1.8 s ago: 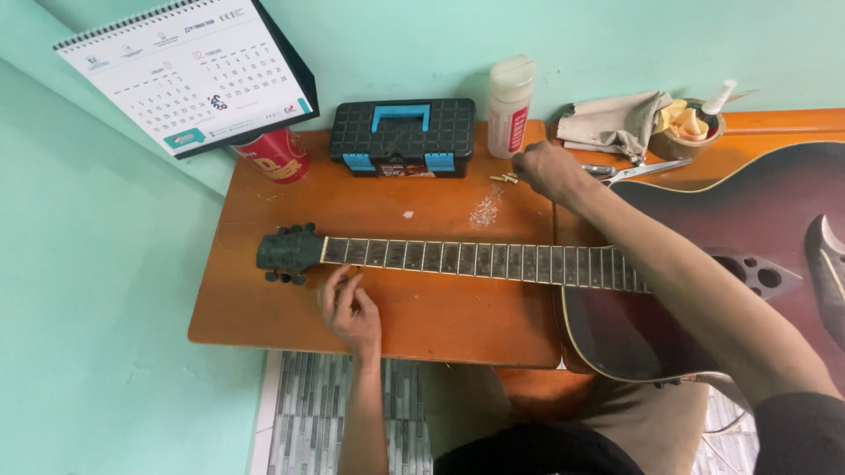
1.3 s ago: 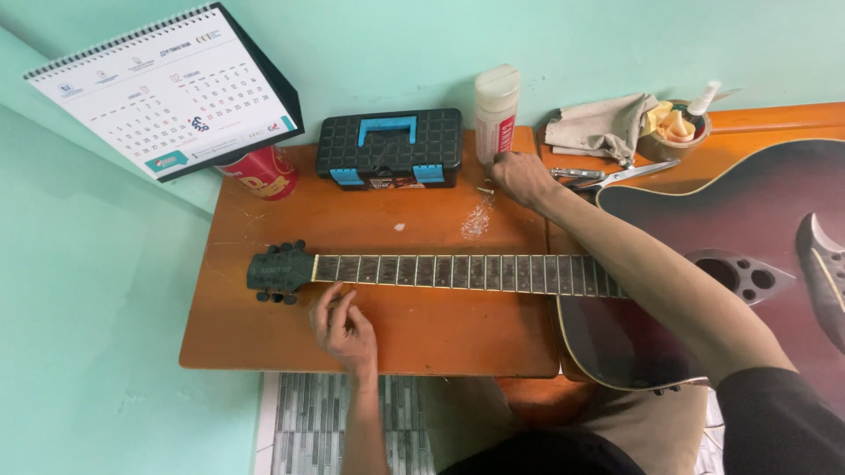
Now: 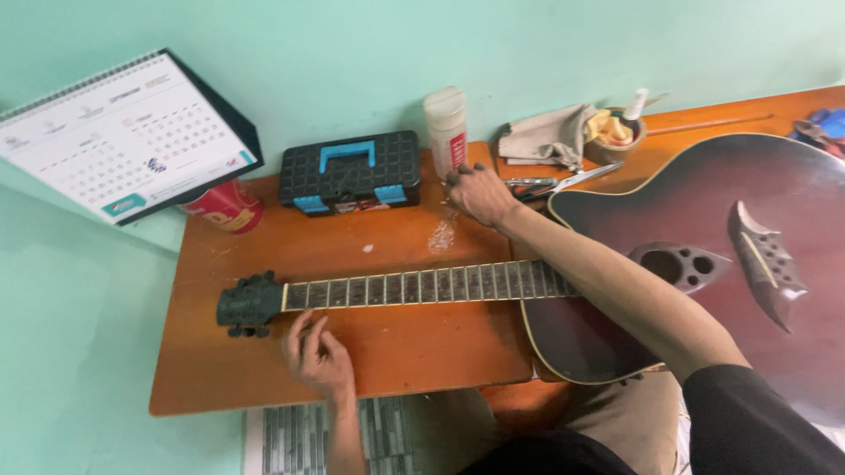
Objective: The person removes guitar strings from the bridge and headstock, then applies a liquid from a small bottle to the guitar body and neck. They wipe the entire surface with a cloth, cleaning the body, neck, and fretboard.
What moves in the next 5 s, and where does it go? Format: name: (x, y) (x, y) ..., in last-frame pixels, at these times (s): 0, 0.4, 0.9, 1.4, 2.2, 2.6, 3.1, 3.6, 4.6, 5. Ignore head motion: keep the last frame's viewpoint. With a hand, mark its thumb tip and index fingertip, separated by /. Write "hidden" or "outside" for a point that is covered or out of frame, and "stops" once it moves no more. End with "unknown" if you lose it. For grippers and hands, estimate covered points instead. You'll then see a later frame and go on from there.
small spray bottle with white nozzle: (635, 108) (635, 108) (635, 108) (626, 114) (683, 156) (596, 317) (590, 358) (580, 362) (626, 376) (656, 364)
small clear plastic cap: (642, 95) (642, 95) (642, 95) (630, 102) (689, 126) (591, 305) (584, 346) (580, 352) hidden hidden
left hand: (313, 327)/(322, 317) (317, 323)/(324, 319) (315, 325)/(316, 315) (308, 325)/(317, 320) (327, 327)/(331, 319) (587, 344)/(596, 300) (593, 357)/(619, 353) (556, 337)/(583, 350) (292, 337)/(304, 325) (295, 336)/(308, 325)
right hand: (448, 196)/(456, 186) (523, 244)/(511, 235) (651, 129)/(660, 118) (620, 121)/(627, 118) (683, 143)/(665, 174) (590, 329)/(585, 330) (576, 359)/(557, 336) (575, 368)/(567, 382) (632, 350)/(596, 320) (653, 370)/(645, 311)

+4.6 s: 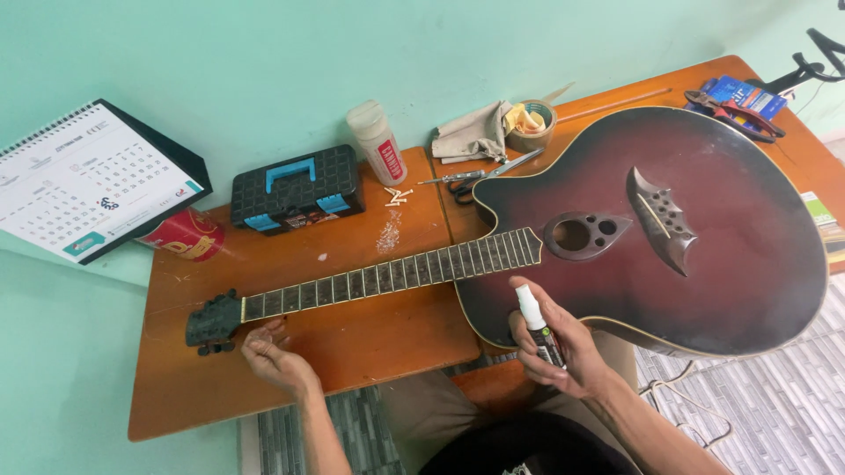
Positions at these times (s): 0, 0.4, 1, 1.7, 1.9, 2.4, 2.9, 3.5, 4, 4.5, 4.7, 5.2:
small spray bottle with white nozzle: (539, 330) (554, 313) (609, 300) (599, 324) (598, 309) (607, 309) (572, 331) (603, 282) (591, 263) (642, 227) (650, 212) (793, 211)
right hand: (541, 306)/(510, 285) (553, 318)/(543, 268) (603, 303)/(594, 270) (590, 328)/(586, 292) (582, 322)/(596, 269) (593, 316)/(601, 271) (563, 333)/(551, 305) (600, 284)/(591, 253) (585, 268)/(576, 232) (635, 236)/(633, 198) (645, 226)/(640, 186) (778, 221)/(787, 182)

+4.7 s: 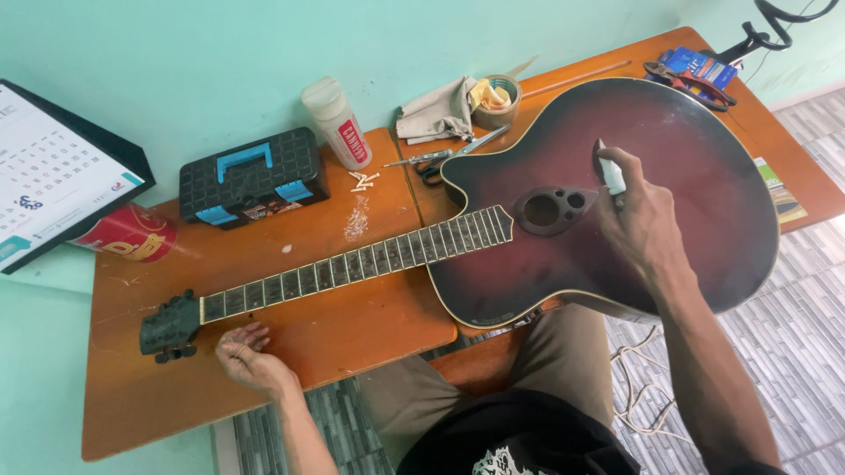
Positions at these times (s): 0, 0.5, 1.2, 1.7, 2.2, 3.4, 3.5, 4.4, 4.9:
small spray bottle with white nozzle: (614, 181) (747, 173) (527, 272) (517, 233) (401, 278) (441, 318) (444, 312) (461, 319) (488, 273)
small clear plastic cap: hidden hidden hidden hidden hidden (399, 293) (410, 292) (440, 296) (477, 259)
left hand: (223, 346)/(238, 332) (223, 346)/(240, 334) (218, 346)/(240, 332) (218, 346)/(241, 331) (220, 344)/(240, 329) (387, 307)/(403, 301) (395, 310)/(413, 304) (429, 319)/(441, 319) (499, 290)/(507, 260)
right hand: (610, 195)/(604, 155) (733, 184)/(741, 145) (524, 282)/(513, 245) (518, 244)/(506, 201) (421, 282)/(402, 251) (440, 341)/(446, 281) (441, 336)/(448, 275) (445, 348)/(452, 289) (492, 299)/(522, 232)

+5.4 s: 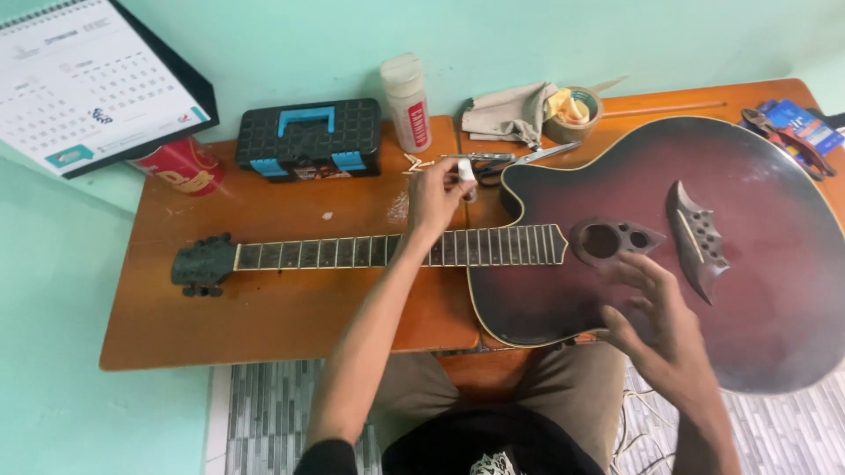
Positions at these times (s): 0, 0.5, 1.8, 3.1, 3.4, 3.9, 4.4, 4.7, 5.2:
small spray bottle with white nozzle: (466, 178) (459, 160) (480, 172) stops
small clear plastic cap: (463, 165) (459, 148) (469, 176) stops
beige cloth: (507, 115) (507, 115) (533, 64) (671, 295) (608, 294) (548, 286) (725, 300) (797, 288) (671, 308)
left hand: (477, 185)/(469, 168) (468, 171)/(462, 151) (301, 264)/(303, 247) stops
right hand: (603, 315)/(623, 250) (590, 222)/(593, 206) outside/(604, 5) (610, 350)/(576, 293) (552, 357)/(514, 298) (506, 342)/(468, 289) (688, 359)/(650, 292) (785, 348)/(771, 295) (592, 364)/(576, 317)

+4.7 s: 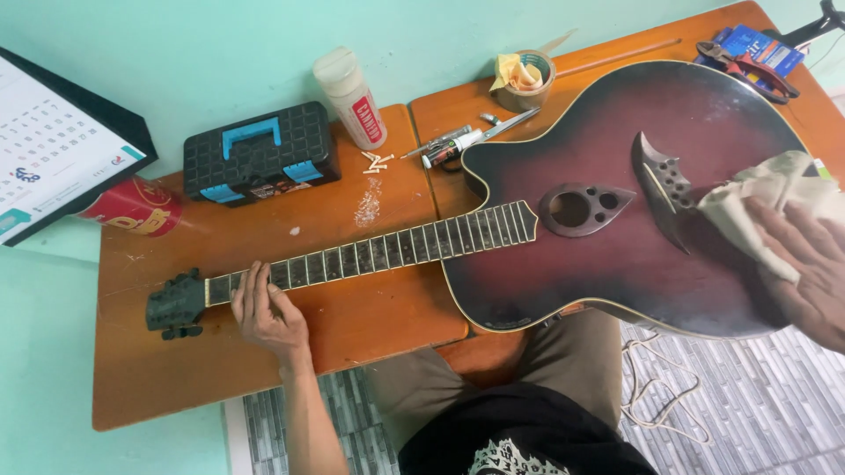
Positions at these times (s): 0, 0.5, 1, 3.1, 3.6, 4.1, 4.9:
beige cloth: (772, 211) (649, 255) (537, 253) (647, 241) (787, 197) (693, 216) (540, 250)
right hand: (769, 273)/(748, 222) (581, 325)/(558, 281) (466, 319)/(430, 276) (604, 304)/(555, 250) (766, 225)/(757, 164) (584, 256)/(571, 192) (493, 313)/(467, 258)

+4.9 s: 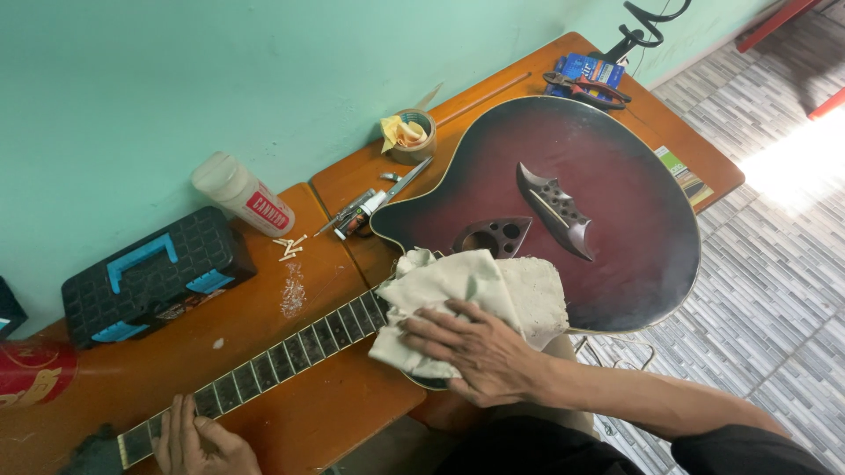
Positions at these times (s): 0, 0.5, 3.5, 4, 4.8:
beige cloth: (466, 306) (536, 281) (596, 163) (558, 170) (546, 210)
right hand: (441, 381)/(400, 335) (533, 342)/(503, 287) (591, 154)/(588, 124) (532, 181)/(510, 155) (519, 222)/(498, 191)

